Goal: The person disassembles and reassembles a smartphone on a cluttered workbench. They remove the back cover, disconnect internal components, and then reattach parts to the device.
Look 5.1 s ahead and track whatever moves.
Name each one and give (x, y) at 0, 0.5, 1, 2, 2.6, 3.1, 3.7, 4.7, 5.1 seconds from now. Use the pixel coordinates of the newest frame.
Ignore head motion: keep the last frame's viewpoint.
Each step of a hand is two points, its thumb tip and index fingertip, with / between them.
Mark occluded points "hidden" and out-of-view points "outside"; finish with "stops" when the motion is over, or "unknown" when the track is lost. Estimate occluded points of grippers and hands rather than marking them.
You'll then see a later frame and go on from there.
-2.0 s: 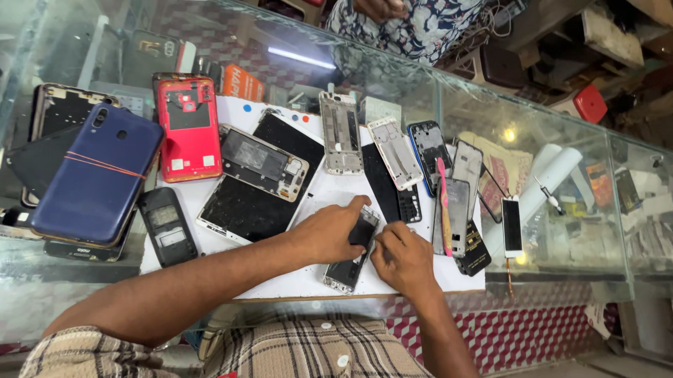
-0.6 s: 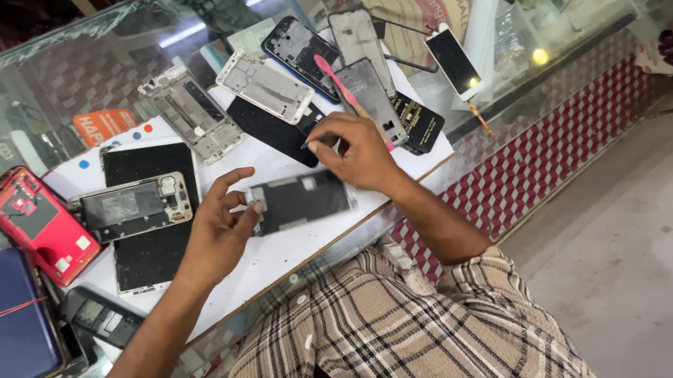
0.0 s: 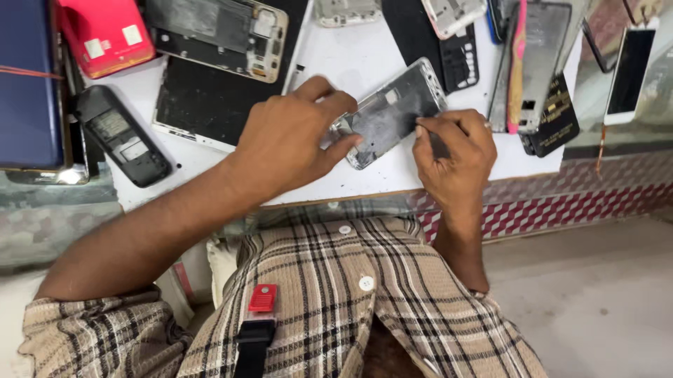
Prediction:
silver phone frame with black backing: (387, 113) (387, 121) (390, 119) (393, 107) (384, 116) (392, 105) (399, 104) (385, 99) (383, 100)
small thin metal blade: (417, 118) (357, 126) (353, 126) hidden hidden hidden hidden hidden hidden
left hand: (356, 147)/(349, 110) (349, 151)/(339, 117) (348, 147)/(339, 117) (360, 146)/(361, 105) (360, 170)/(363, 103) (358, 158)/(363, 101) (355, 152)/(370, 99) (341, 148)/(355, 103) (350, 148)/(358, 117)
right hand: (419, 129)/(422, 121) (367, 132)/(366, 121) (362, 134)/(360, 124) (387, 110)/(394, 102) (391, 112)/(397, 102) (387, 117)/(389, 102) (387, 116)/(389, 105) (351, 130)/(352, 121) (351, 126)/(359, 119)

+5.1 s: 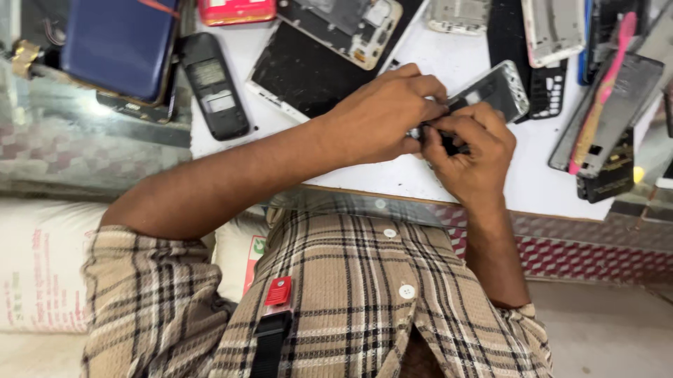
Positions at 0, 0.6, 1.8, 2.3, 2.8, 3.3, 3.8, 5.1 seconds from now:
silver phone frame with black backing: (471, 105) (478, 97) (464, 124) (457, 120) (459, 115) (458, 114) (468, 107) (470, 111)
small thin metal blade: hidden hidden (483, 93) (505, 93) (509, 110) (507, 110) hidden (512, 107)
left hand: (420, 148)/(438, 118) (433, 143)/(453, 90) (423, 175)/(438, 91) (414, 175)/(438, 80) (436, 156)/(461, 71) (430, 150)/(462, 74) (434, 144)/(469, 71) (480, 82)/(480, 71)
right hand: (425, 126)/(437, 120) (412, 137)/(427, 119) (487, 99)/(501, 97) (512, 100)/(521, 94) (512, 114)/(519, 111) (508, 115)/(517, 113) (510, 113)/(521, 109) (514, 116)/(523, 108)

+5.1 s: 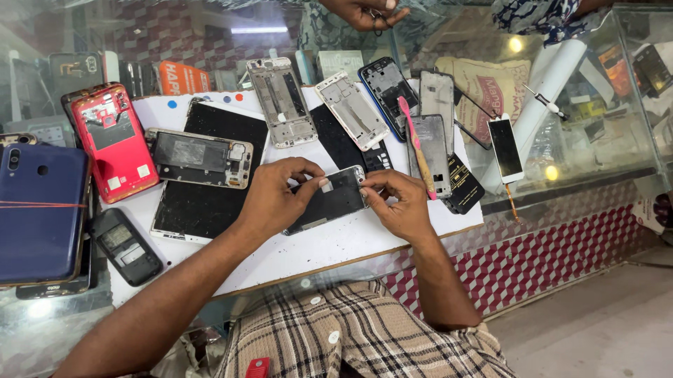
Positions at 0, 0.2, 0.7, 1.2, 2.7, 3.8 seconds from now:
silver phone frame with black backing: (328, 198) (327, 199) (326, 199) (326, 204) (327, 206) (336, 221)
left hand: (323, 181)/(321, 175) (322, 180)/(320, 177) (320, 181)/(320, 174) (316, 188)/(317, 183) (314, 190)/(316, 189) (333, 200)/(354, 226)
right hand: (363, 190)/(365, 183) (362, 193)/(363, 185) (367, 190)/(368, 183) (370, 186)/(373, 181) (366, 187)/(373, 183) (380, 192)/(387, 188)

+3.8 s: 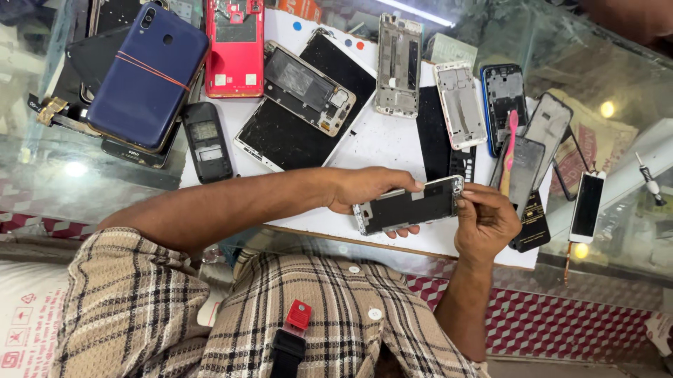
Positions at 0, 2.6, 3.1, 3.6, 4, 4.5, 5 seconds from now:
silver phone frame with black backing: (409, 206) (426, 203) (424, 197) (431, 196) (410, 189) (417, 194) (412, 200)
left hand: (418, 185)/(422, 217) (457, 172)/(463, 180) (453, 168)/(461, 175) (441, 156)/(455, 168) (413, 162)/(432, 185) (419, 167)/(439, 191) (412, 173)/(436, 189)

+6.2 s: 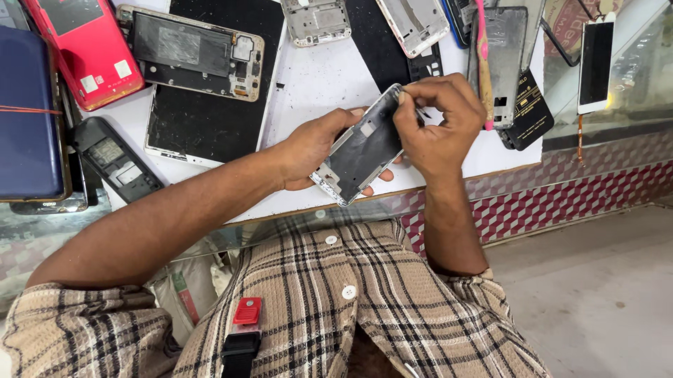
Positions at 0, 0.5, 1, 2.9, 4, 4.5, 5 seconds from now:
silver phone frame with black backing: (364, 145) (366, 141) (368, 124) (334, 176) stops
gold phone with exposed back: (192, 54) (192, 54) (192, 54) (190, 73) (204, 93) (206, 83) (198, 87)
left hand: (357, 111)/(393, 131) (354, 107)/(393, 121) (364, 130)/(355, 54) (186, 107)/(177, 25) (204, 69)/(197, 45) (196, 102)/(194, 87) (199, 115)/(201, 100)
right hand: (404, 94)/(409, 87) (418, 95)/(424, 89) (415, 120)/(418, 117) (388, 134)/(389, 123) (380, 137)/(381, 126) stops

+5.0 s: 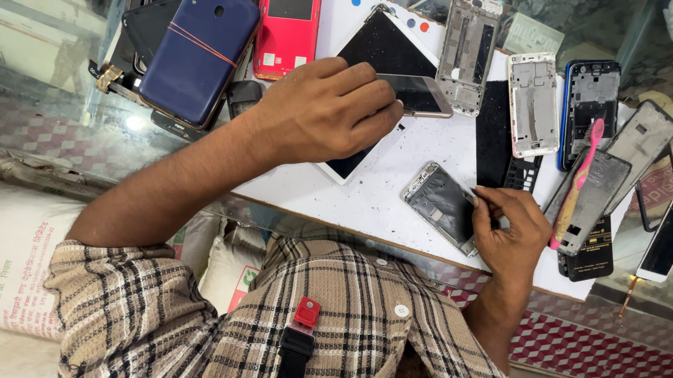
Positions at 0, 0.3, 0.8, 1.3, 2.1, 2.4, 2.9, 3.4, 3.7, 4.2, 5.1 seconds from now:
gold phone with exposed back: (405, 96) (405, 98) (397, 119) (398, 127) (413, 154) (417, 158) (416, 160) stops
left hand: (378, 115)/(387, 105) (381, 119)/(390, 107) (397, 102)/(397, 85) (400, 109)/(399, 93) (409, 147)/(420, 120) (409, 160)/(427, 119) (410, 163)/(426, 121) (410, 166)/(427, 121) (410, 166)/(427, 121) (407, 170)/(427, 118) (404, 170)/(431, 121)
right hand: (478, 197)/(484, 187) (479, 197)/(487, 185) (480, 197)/(488, 188) (493, 197)/(495, 189) (460, 138)/(469, 133) (449, 141)/(456, 137) (445, 143)/(455, 137) (442, 145)/(454, 141) (440, 144)/(452, 140) (440, 142)/(449, 145) (446, 140)/(453, 146)

